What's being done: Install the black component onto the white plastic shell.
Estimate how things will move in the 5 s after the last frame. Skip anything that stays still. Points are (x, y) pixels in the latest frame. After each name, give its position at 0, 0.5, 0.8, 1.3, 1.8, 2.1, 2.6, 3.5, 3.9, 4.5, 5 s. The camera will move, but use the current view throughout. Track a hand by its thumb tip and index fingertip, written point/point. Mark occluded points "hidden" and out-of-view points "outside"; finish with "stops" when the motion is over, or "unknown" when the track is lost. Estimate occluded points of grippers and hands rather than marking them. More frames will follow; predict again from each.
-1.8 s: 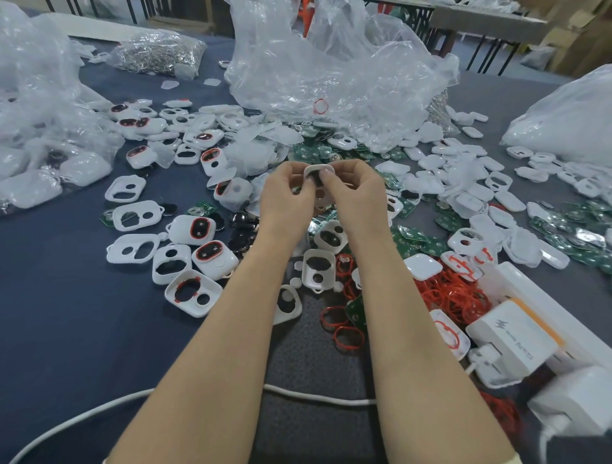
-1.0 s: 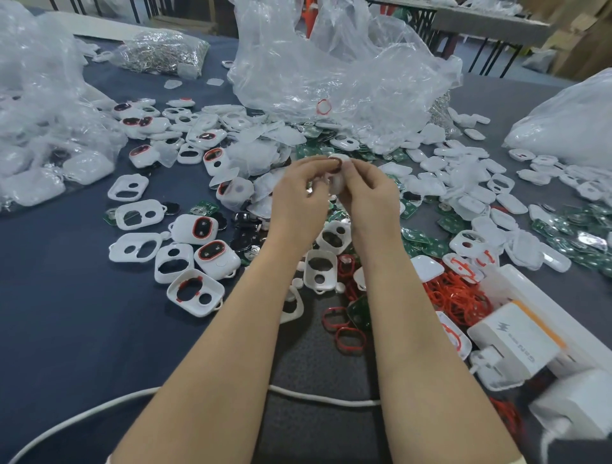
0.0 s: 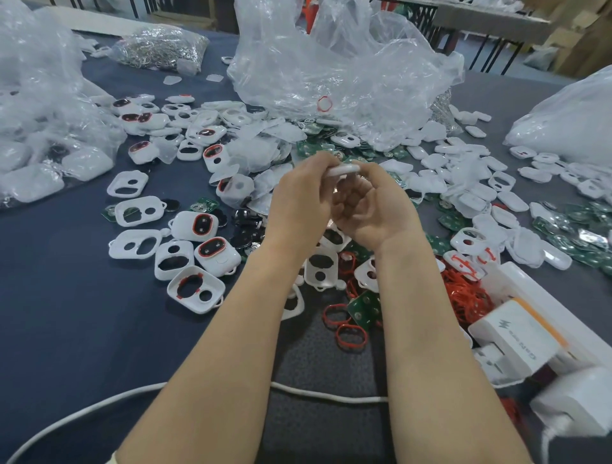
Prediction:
white plastic shell: (342, 170) (328, 163) (333, 158) (322, 177) (321, 171) (312, 171) (305, 171) (306, 170) (308, 167) (310, 164) (321, 164)
black oval component: (329, 170) (326, 175) (328, 166) (313, 177) (320, 169) (311, 165) (304, 166) (303, 164) (304, 161) (309, 158) (318, 159)
small round white button: (301, 263) (301, 263) (301, 263) (301, 263) (301, 263) (301, 263) (301, 263) (337, 168) (338, 167) (320, 173) hidden
left hand: (329, 172)/(335, 165) (326, 176)/(327, 166) (320, 164)/(323, 157) (310, 169)/(322, 158) (315, 170)/(321, 168) (304, 166)/(309, 165) (296, 166)/(292, 161) (300, 164)/(295, 158) (301, 165)/(300, 162) (305, 167)/(305, 162) (315, 171)/(315, 165)
right hand: (344, 164)/(347, 178) (332, 174)/(334, 165) (331, 166)/(339, 161) (319, 179)/(318, 165) (326, 174)/(327, 174) (328, 173)/(338, 165) (304, 264)/(304, 251) (341, 170)/(342, 168) (344, 172)/(343, 166) (320, 170)/(321, 169) (328, 173)/(342, 159)

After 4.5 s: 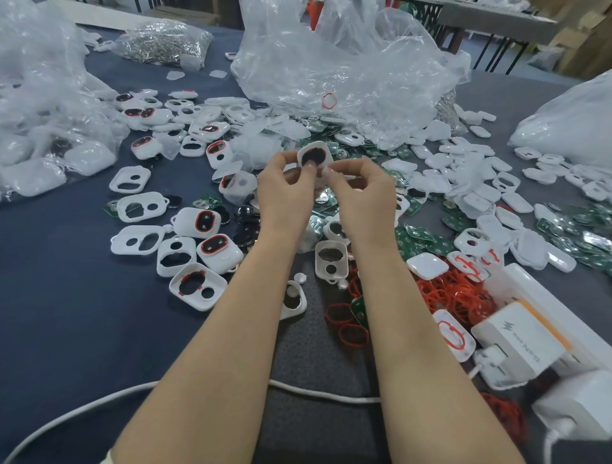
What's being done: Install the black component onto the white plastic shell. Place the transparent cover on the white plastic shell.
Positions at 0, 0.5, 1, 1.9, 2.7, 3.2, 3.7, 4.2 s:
white plastic shell: (315, 162) (326, 162) (332, 164) (290, 156) (306, 170) (324, 181) stops
black oval component: (314, 156) (323, 157) (330, 160) (287, 152) (302, 166) (322, 175) stops
transparent cover: hidden hidden hidden hidden (348, 181) (360, 157) (333, 165) (325, 178)
transparent cover: hidden hidden hidden hidden (348, 181) (360, 157) (333, 165) hidden
left hand: (309, 164)/(309, 160) (320, 169)/(320, 163) (326, 174)/(329, 162) (288, 156)/(283, 151) (306, 167)/(307, 165) (324, 188)/(328, 174) (305, 158)/(329, 171) (325, 186)/(329, 171)
right hand: (324, 168)/(325, 167) (332, 171)/(347, 157) (333, 168)/(341, 168) (321, 186)/(323, 180) (349, 181)/(351, 177) (370, 164)/(365, 153) (340, 171)/(353, 158) (341, 174)/(340, 176)

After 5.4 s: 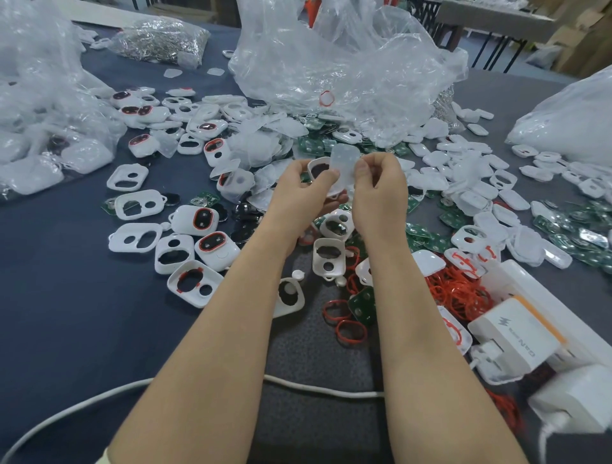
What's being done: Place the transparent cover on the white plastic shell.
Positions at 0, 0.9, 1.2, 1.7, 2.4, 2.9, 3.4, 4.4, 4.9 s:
white plastic shell: (324, 176) (326, 179) (328, 180) (327, 178) (319, 178) (305, 172) (283, 165) (254, 152) (273, 154)
black oval component: (320, 171) (322, 173) (327, 174) (326, 175) (315, 171) (302, 168) (279, 159) (250, 148) (268, 148)
transparent cover: (343, 166) (335, 174) (329, 178) (327, 177) (319, 178) (305, 172) (283, 165) (254, 152) (273, 154)
transparent cover: (345, 165) (337, 172) (338, 172) (339, 172) (341, 172) (355, 190) hidden hidden hidden
left hand: (335, 171)/(329, 170) (335, 182)/(331, 172) (334, 189)/(333, 171) (333, 186)/(326, 172) (315, 174)/(326, 177) (300, 169)/(311, 168) (277, 159)/(286, 160) (249, 153)/(255, 144) (268, 153)/(270, 143)
right hand: (362, 159)/(358, 162) (351, 164)/(347, 164) (344, 171)/(343, 171) (346, 170)/(348, 170) (350, 163)/(342, 168) (369, 201)/(357, 196) (303, 222)/(307, 206) (288, 235)/(288, 225) (354, 187)/(348, 179)

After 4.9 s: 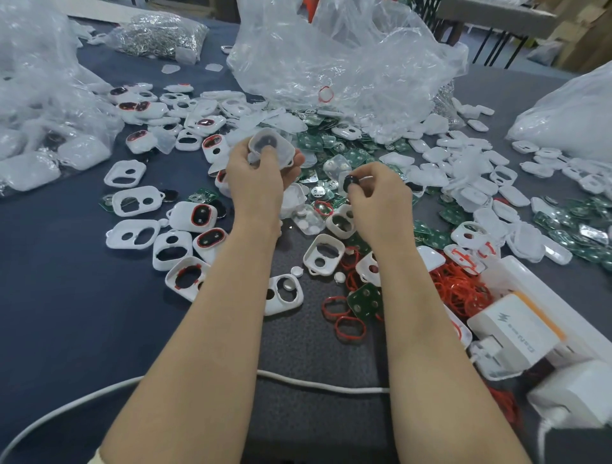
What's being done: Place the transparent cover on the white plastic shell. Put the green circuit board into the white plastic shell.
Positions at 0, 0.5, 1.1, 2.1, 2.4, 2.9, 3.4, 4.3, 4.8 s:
white plastic shell: (272, 149) (263, 150) (271, 155) (275, 156) (284, 159) (293, 163) (287, 160) (312, 171) (329, 185)
transparent cover: (272, 149) (263, 150) (271, 155) (275, 156) (284, 159) (293, 163) (287, 160) (312, 171) (329, 183)
green circuit board: hidden hidden hidden (329, 206) (351, 175) (350, 176) (347, 183) (346, 174) (351, 167)
left hand: (267, 148)/(268, 139) (259, 151)/(259, 140) (268, 153)/(272, 145) (273, 154)/(271, 144) (282, 158)/(279, 148) (290, 163)/(287, 150) (284, 159)/(282, 148) (309, 171)/(311, 162) (314, 158)/(334, 172)
right hand: (354, 182)/(347, 174) (294, 227)/(300, 210) (323, 197)/(318, 192) (316, 209)/(324, 201) (347, 175)/(340, 158) (353, 178)/(347, 160) (349, 182)/(338, 168) (349, 181)/(353, 162) (359, 166)/(356, 152)

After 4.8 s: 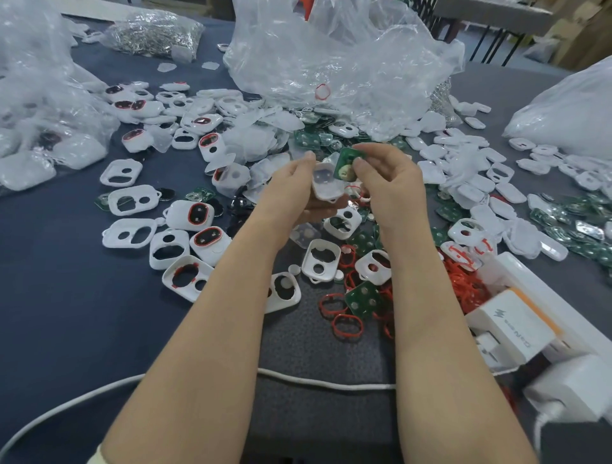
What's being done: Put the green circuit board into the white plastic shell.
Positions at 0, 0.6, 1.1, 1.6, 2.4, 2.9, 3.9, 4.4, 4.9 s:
green circuit board: (348, 165) (332, 181) (333, 184) (331, 181) (331, 178) (332, 180) (321, 171) stops
left hand: (311, 155)/(331, 170) (313, 149)/(339, 174) (327, 156)/(341, 171) (339, 184)/(339, 173) (337, 185)/(344, 170) (331, 176)/(341, 167) (309, 167)/(326, 162) stops
right hand: (356, 164)/(353, 149) (342, 172)/(337, 163) (337, 171)/(332, 161) (338, 178)/(336, 167) (337, 174)/(343, 173) (348, 174)/(338, 169) (323, 180)/(328, 172) stops

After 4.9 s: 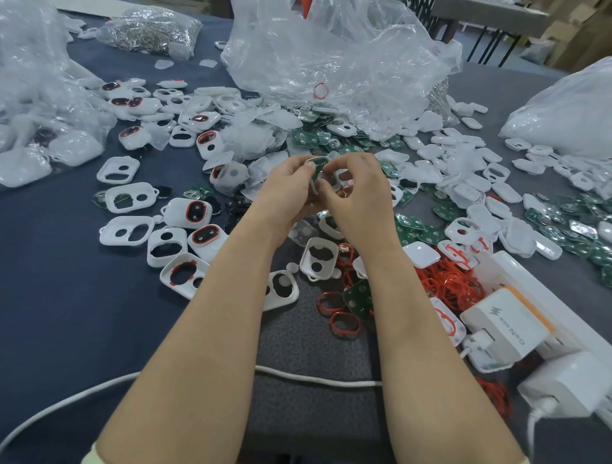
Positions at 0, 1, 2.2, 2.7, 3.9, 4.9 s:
white plastic shell: (320, 175) (321, 166) (323, 172) (307, 164) (311, 164) (314, 170)
green circuit board: (320, 169) (320, 163) (322, 167) (305, 161) (309, 161) (313, 167)
white square back cover: (421, 254) (421, 254) (421, 254) (421, 254) hidden (341, 154)
left hand: (310, 166)/(323, 160) (325, 170)/(326, 152) (324, 174)/(331, 159) (307, 167)/(308, 151) (311, 165)/(311, 149) (317, 170)/(321, 158)
right hand: (320, 179)/(325, 169) (336, 165)/(331, 162) (331, 172)/(329, 173) (378, 181)/(376, 162) (399, 223)/(395, 212) (358, 163)/(350, 149)

